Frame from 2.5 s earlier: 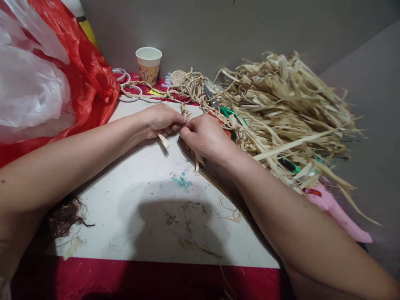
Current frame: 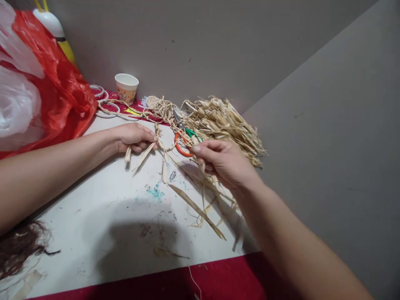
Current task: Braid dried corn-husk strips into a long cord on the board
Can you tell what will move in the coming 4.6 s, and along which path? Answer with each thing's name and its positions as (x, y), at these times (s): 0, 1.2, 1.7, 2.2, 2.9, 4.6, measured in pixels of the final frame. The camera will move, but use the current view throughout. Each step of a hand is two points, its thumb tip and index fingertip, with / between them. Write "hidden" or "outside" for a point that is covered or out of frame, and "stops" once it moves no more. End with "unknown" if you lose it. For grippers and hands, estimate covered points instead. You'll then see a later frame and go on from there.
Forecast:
pale corn-husk strip: (206, 173) (192, 167) (178, 165) (178, 166) (182, 173) (179, 172)
right hand: (191, 151)/(196, 154) (167, 136)/(169, 143) (157, 149)/(160, 146) (162, 144)/(165, 144) (158, 142)/(163, 150) (160, 142)/(164, 145)

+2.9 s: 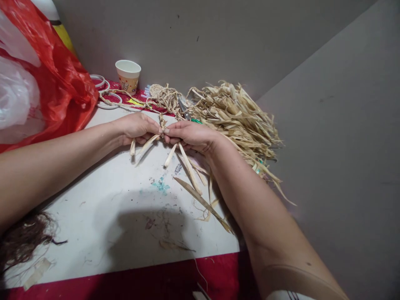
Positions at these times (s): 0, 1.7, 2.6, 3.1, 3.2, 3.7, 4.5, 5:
right hand: (162, 133)/(167, 141) (164, 133)/(168, 135) (163, 140)/(166, 141) (162, 142)/(168, 144) (162, 142)/(168, 144) (167, 140)/(171, 145) (155, 155)/(164, 164) (161, 137)/(167, 141)

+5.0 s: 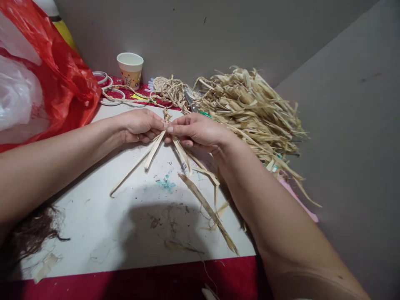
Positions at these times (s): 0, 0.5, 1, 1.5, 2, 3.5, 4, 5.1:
left hand: (170, 132)/(164, 132) (170, 130)/(167, 137) (163, 134)/(159, 138) (169, 137)/(166, 141) (169, 171)/(172, 178) (167, 137)/(164, 138) stops
right hand: (164, 132)/(171, 136) (167, 130)/(172, 137) (168, 136)/(176, 138) (170, 136)/(180, 133) (168, 136)/(178, 136) (163, 139)/(175, 140) (171, 138)/(174, 143) (163, 150)/(172, 161)

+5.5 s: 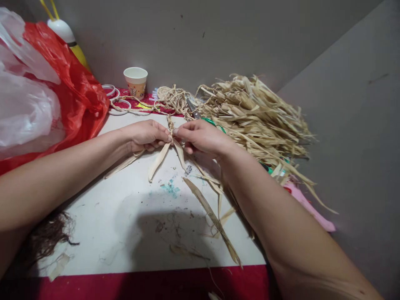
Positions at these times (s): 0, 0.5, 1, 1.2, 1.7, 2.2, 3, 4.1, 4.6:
left hand: (175, 143)/(170, 142) (171, 145)/(169, 145) (168, 144)/(161, 147) (171, 148)/(165, 154) (172, 158)/(170, 159) (177, 175)/(164, 179) (169, 144)/(170, 147) (171, 145)/(170, 149) (173, 146)/(168, 147)
right hand: (174, 134)/(178, 141) (172, 141)/(177, 148) (173, 144)/(177, 147) (171, 144)/(176, 146) (170, 144)/(183, 142) (172, 144)/(176, 145) (172, 146)/(173, 147) (180, 146)/(181, 151) (171, 154)/(174, 160)

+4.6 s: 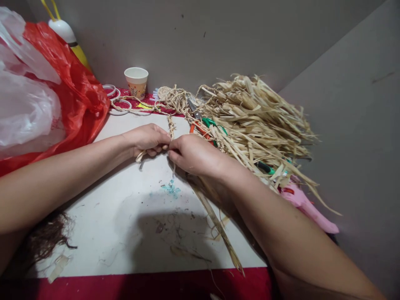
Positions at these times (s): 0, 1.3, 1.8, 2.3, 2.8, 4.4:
left hand: (174, 146)/(168, 147) (168, 143)/(162, 150) (164, 151)/(165, 150) (174, 184)/(171, 192) (173, 146)/(174, 149) (172, 146)/(166, 147)
right hand: (172, 154)/(174, 160) (172, 145)/(179, 149) (173, 145)/(183, 144) (174, 146)/(181, 147) (174, 145)/(176, 147) unknown

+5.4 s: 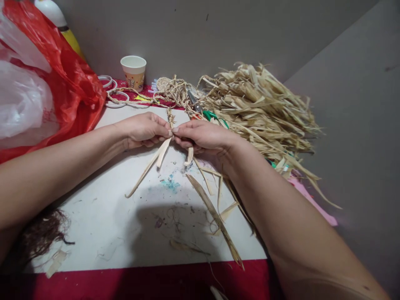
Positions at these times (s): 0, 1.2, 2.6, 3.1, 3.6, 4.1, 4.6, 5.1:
braided corn-husk cord: (171, 125) (170, 126) hidden (176, 119) (170, 138) (175, 117) (176, 118) (172, 124)
thin corn-husk strip: hidden hidden hidden (280, 71) (271, 80) (304, 54) (275, 55) (214, 83)
left hand: (176, 139)/(168, 138) (163, 136)/(156, 139) (258, 99)/(264, 90) (279, 58)/(269, 67) (264, 82)/(258, 85) (271, 54)/(263, 60) (247, 39)/(235, 45) (164, 14)/(166, 25)

